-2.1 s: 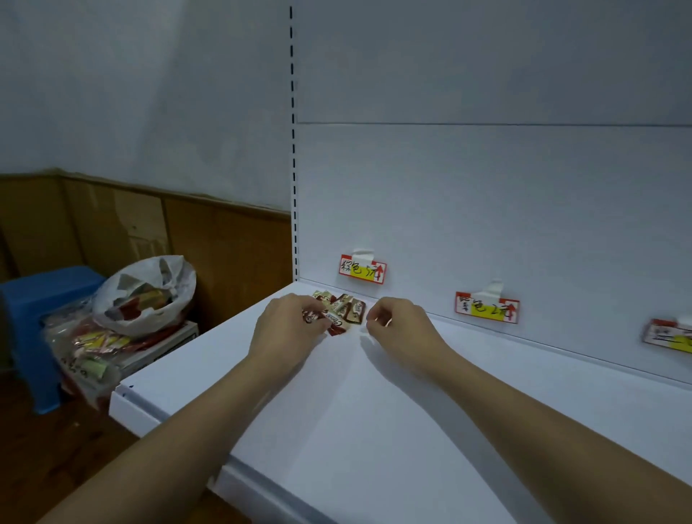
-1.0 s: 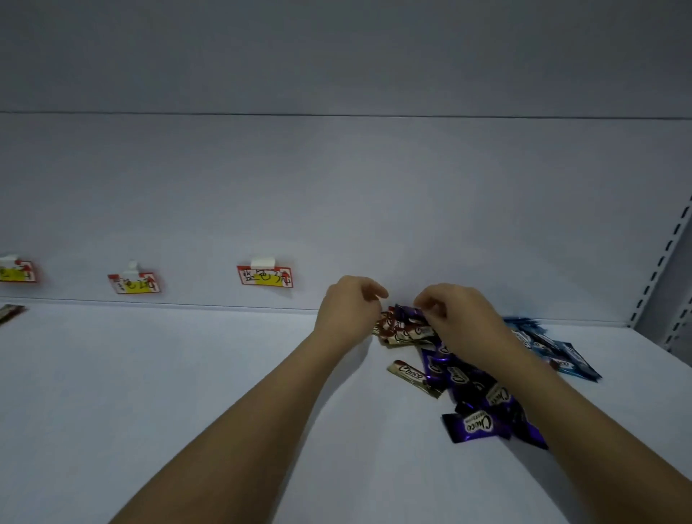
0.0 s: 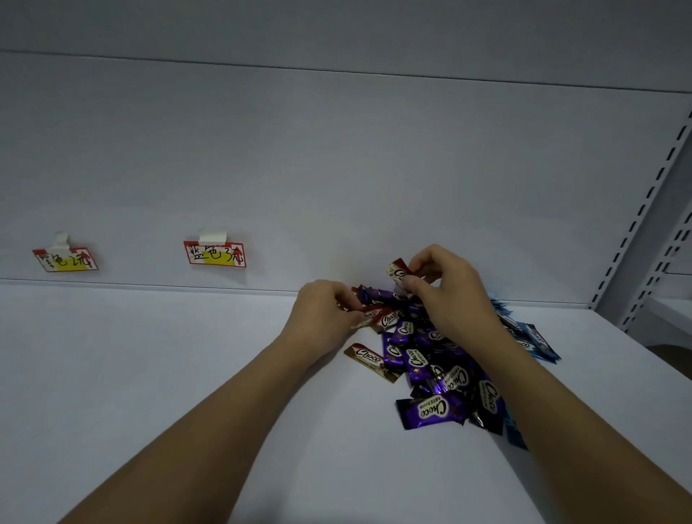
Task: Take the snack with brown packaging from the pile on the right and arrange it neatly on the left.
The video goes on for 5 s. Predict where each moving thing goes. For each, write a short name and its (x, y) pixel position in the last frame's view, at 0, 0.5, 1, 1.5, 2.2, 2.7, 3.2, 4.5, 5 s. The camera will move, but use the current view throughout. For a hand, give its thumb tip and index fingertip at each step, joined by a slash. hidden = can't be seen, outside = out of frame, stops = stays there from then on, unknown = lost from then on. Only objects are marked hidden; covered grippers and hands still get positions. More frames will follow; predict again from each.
bunch of brown and gold snack bars: (357, 313) (327, 276) (343, 325) (361, 318) (326, 283) (331, 283) (331, 281) outside outside
bunch of brown and gold snack bars: (401, 274) (361, 318) (373, 317) (394, 296) (372, 366) (353, 365) (350, 325) (3, 345) outside
left hand: (362, 310)/(361, 308) (313, 289)/(324, 276) (354, 315)/(351, 317) (371, 330)/(366, 314) (330, 298)/(325, 289) (327, 303)/(328, 289) (327, 302)/(329, 289) outside outside
right hand: (403, 274)/(407, 272) (392, 311)/(379, 307) (388, 311)/(377, 305) (407, 290)/(399, 283) (370, 359)/(369, 356) (357, 372)/(355, 351) (345, 323)/(349, 326) outside/(14, 338) outside

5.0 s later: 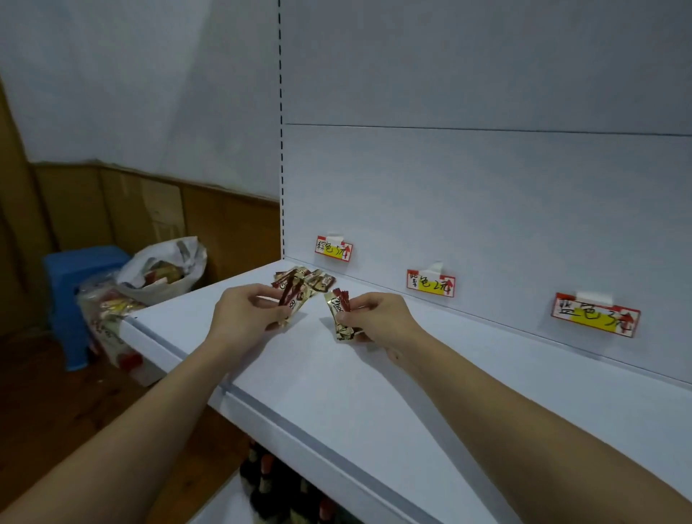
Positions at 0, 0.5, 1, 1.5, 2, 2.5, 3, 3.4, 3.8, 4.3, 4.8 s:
bunch of brown and gold snack bars: (293, 297) (278, 280) (284, 280) hidden hidden hidden hidden hidden hidden hidden hidden
bunch of brown and gold snack bars: (342, 313) (313, 284) (315, 282) hidden hidden hidden hidden hidden hidden hidden hidden
left hand: (290, 309)/(285, 295) (273, 281)/(275, 270) (284, 279)/(286, 265) (358, 271)/(352, 269) (547, 321)/(528, 326) outside outside outside outside outside outside
right hand: (334, 318)/(343, 310) (313, 287)/(320, 283) (322, 277)/(323, 279) (376, 277)/(372, 284) (583, 328)/(588, 351) outside outside outside outside outside outside

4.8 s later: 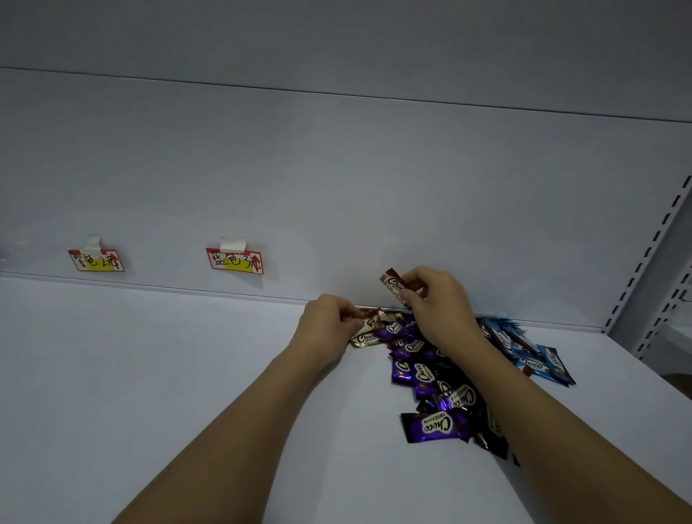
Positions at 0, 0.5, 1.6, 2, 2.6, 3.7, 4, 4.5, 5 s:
bunch of brown and gold snack bars: (364, 331) (367, 327) (325, 293) (328, 293) (335, 272) outside outside outside outside
bunch of brown and gold snack bars: (396, 287) (393, 290) (371, 313) (373, 316) (377, 292) (84, 309) outside outside outside
left hand: (361, 318)/(362, 312) (363, 323)/(362, 306) (319, 293)/(318, 286) (321, 292)/(321, 286) (328, 273)/(327, 266) outside outside outside outside
right hand: (401, 288)/(395, 285) (399, 292)/(393, 290) (381, 308)/(372, 303) (381, 313)/(372, 303) (381, 293)/(374, 290) (95, 324)/(86, 313) outside outside outside

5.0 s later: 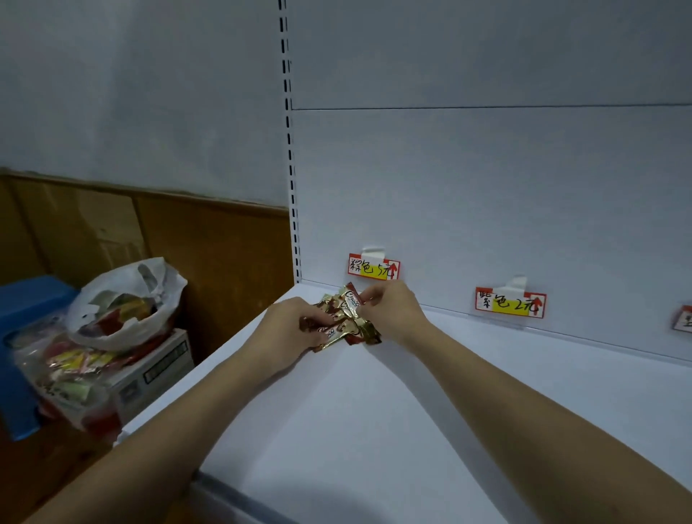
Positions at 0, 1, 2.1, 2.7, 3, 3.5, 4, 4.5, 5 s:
left hand: (326, 333)/(336, 318) (667, 368)/(614, 352) outside outside outside outside outside outside outside
right hand: (360, 308)/(357, 304) outside/(673, 375) outside outside outside outside outside outside outside

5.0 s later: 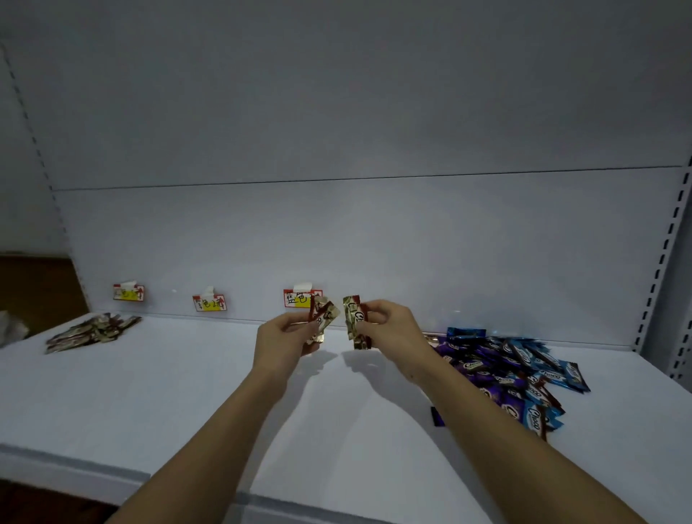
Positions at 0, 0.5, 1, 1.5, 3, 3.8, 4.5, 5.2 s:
bunch of brown and gold snack bars: (320, 318) (178, 369) (56, 344) (18, 324) hidden hidden hidden hidden
bunch of brown and gold snack bars: (356, 321) (237, 355) (109, 344) (53, 327) hidden hidden hidden hidden
bunch of brown and gold snack bars: (390, 338) (390, 338) (390, 338) hidden hidden (398, 342) (467, 309) (481, 328)
brown and gold snack bar: hidden (417, 354) hidden hidden hidden (407, 328) (549, 298) (576, 315)
left hand: (316, 325)/(314, 317) (193, 369)/(192, 359) (80, 354)/(73, 346) (48, 332)/(48, 323) (328, 351)/(323, 342) (389, 341)/(390, 340) (455, 312)/(461, 312) (469, 335)/(478, 338)
right hand: (357, 328)/(353, 313) (252, 348)/(247, 344) (134, 345)/(139, 342) (83, 331)/(87, 324) (352, 338)/(352, 338) (420, 336)/(415, 336) (509, 296)/(499, 299) (527, 314)/(518, 326)

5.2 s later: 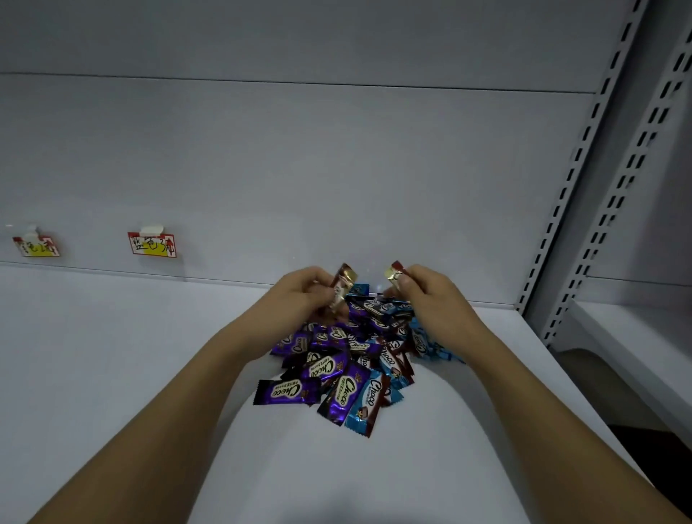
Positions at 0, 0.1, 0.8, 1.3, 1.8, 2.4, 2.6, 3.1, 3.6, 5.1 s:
bunch of brown and gold snack bars: (342, 286) (350, 313) (307, 296) (261, 282) (274, 291) (281, 306) (273, 272) (317, 301) (340, 315) (362, 322)
brown and gold snack bar: (395, 277) (370, 290) (354, 314) (320, 282) (307, 265) (387, 272) (357, 305) (364, 287) (392, 272) (404, 291)
left hand: (329, 294)/(338, 298) (338, 311)/(346, 317) (296, 298)/(305, 304) (249, 285)/(257, 287) (264, 287)/(272, 287) (274, 306)/(270, 301) (268, 274)/(269, 272) (310, 300)/(309, 307) (330, 311)/(327, 320) (353, 319)/(353, 328)
right hand: (398, 271)/(387, 285) (372, 287)/(368, 303) (356, 310)/(356, 321) (322, 279)/(328, 298) (308, 260)/(306, 280) (390, 269)/(384, 270) (360, 302)/(359, 306) (366, 288)/(363, 296) (395, 265)/(387, 270) (407, 291)/(403, 302)

